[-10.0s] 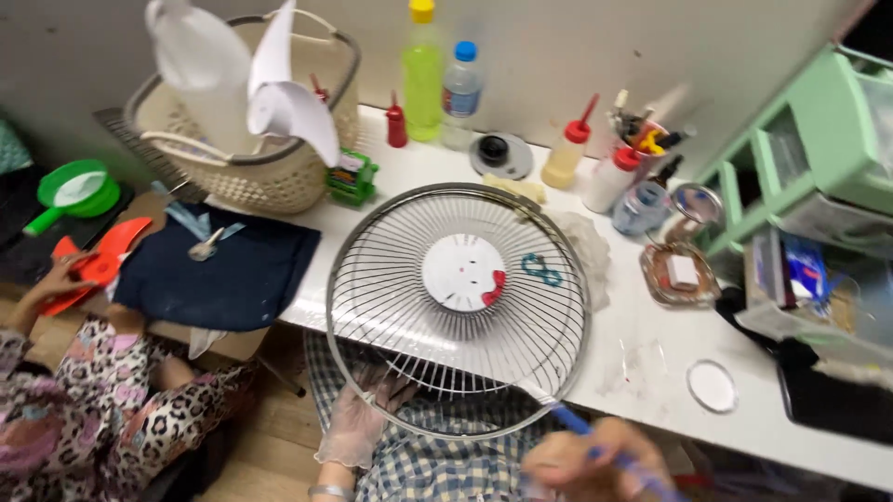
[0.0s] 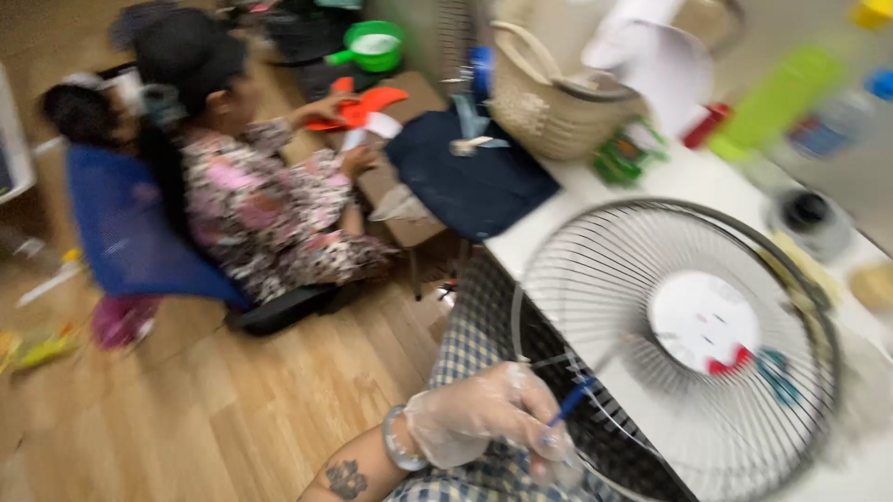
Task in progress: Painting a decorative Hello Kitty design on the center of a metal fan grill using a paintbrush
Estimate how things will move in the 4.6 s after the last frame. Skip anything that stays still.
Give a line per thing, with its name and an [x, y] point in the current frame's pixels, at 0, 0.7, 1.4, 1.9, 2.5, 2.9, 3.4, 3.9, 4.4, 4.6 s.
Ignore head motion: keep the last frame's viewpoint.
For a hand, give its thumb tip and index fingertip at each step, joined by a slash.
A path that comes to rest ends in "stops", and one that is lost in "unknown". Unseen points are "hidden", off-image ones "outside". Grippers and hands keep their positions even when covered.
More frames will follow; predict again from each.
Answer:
blue paintbrush: [571, 402] outside outside outside outside outside outside outside outside outside
left hand: [566, 450]/[549, 466] outside outside outside outside outside outside outside outside outside
right hand: [776, 465]/[865, 447] outside outside outside outside outside outside outside outside outside

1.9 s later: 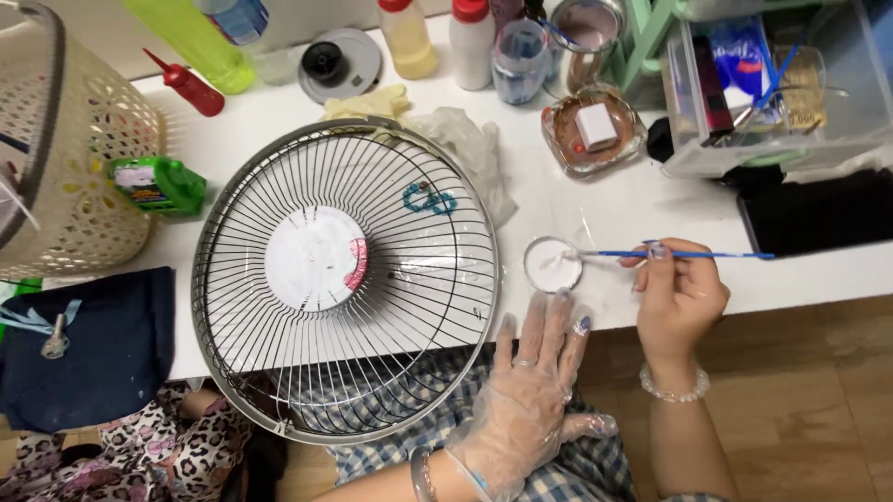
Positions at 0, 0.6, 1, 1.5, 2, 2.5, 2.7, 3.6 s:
blue paintbrush: [667, 254] [631, 258] [644, 255] [646, 264] [638, 261] [643, 251] [639, 253] [651, 246]
right hand: [661, 246]/[655, 249] [622, 255]/[618, 251] [633, 251]/[630, 248] [641, 258]/[635, 257] [630, 259]/[625, 256] [635, 249]/[635, 245] [636, 247]/[630, 247] [647, 238]/[642, 243]

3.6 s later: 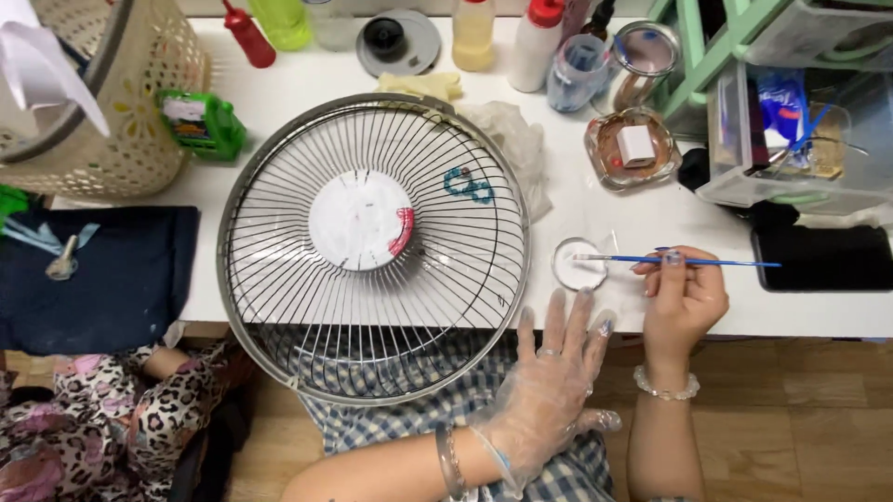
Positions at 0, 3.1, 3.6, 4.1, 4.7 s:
blue paintbrush: [675, 261] hidden hidden [659, 242] [694, 265]

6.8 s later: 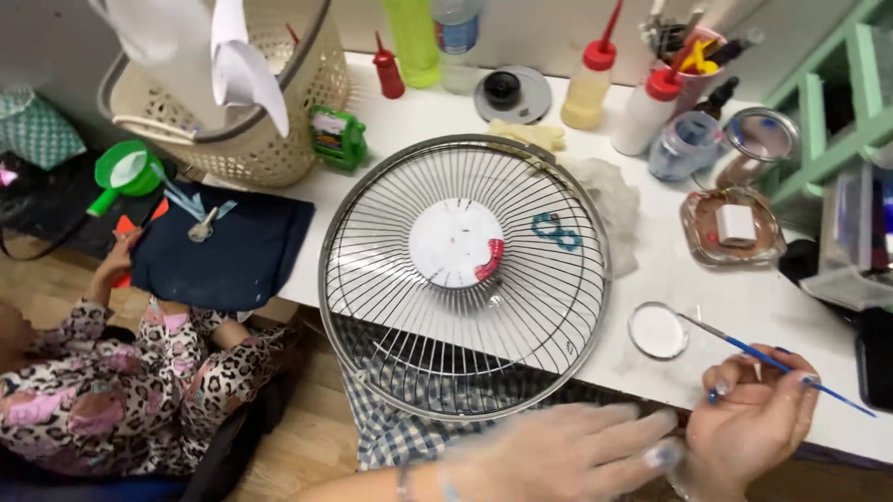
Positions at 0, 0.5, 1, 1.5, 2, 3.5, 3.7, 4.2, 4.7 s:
blue paintbrush: [774, 364] [623, 311] [600, 282] [599, 276] [618, 275] [598, 287] [616, 288] [621, 293] [563, 336]
left hand: [619, 469]/[656, 448] [271, 335]/[292, 341] [329, 342]/[366, 365] [334, 340]/[363, 368] [335, 338]/[362, 368] [332, 338]/[343, 363] [332, 338]/[348, 365] stops
right hand: [793, 371]/[776, 361] [626, 304]/[621, 306] [588, 274]/[583, 282] [584, 267]/[580, 276] [601, 267]/[597, 274] [589, 281]/[588, 285] [596, 284]/[594, 286] [605, 284]/[603, 288] [535, 327]/[542, 322]

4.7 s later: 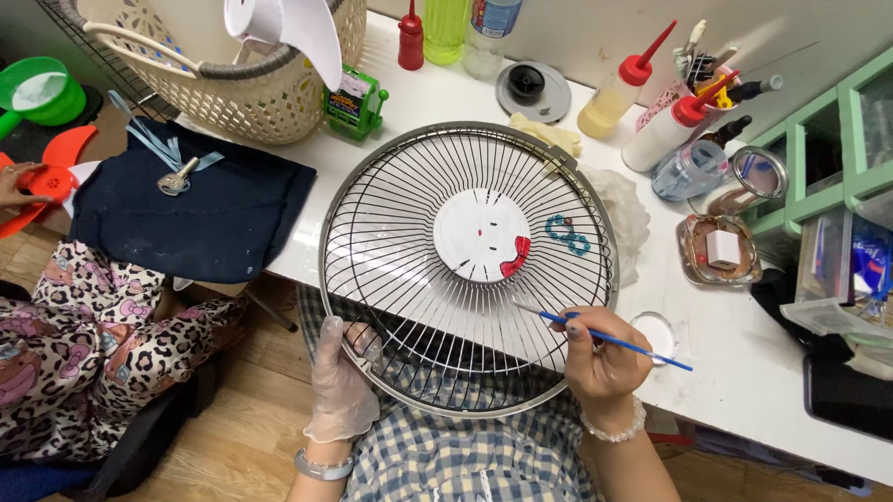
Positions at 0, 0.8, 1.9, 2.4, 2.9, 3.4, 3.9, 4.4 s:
blue paintbrush: [601, 336] [633, 318] [596, 362] [594, 349] [630, 290] [624, 280] [626, 278] [631, 272]
right hand: [575, 325]/[578, 321] [612, 311]/[603, 311] [571, 345]/[576, 334] [573, 337]/[576, 324] [608, 280]/[601, 287] [612, 271]/[605, 277] [611, 270]/[605, 275] [609, 265]/[602, 270]

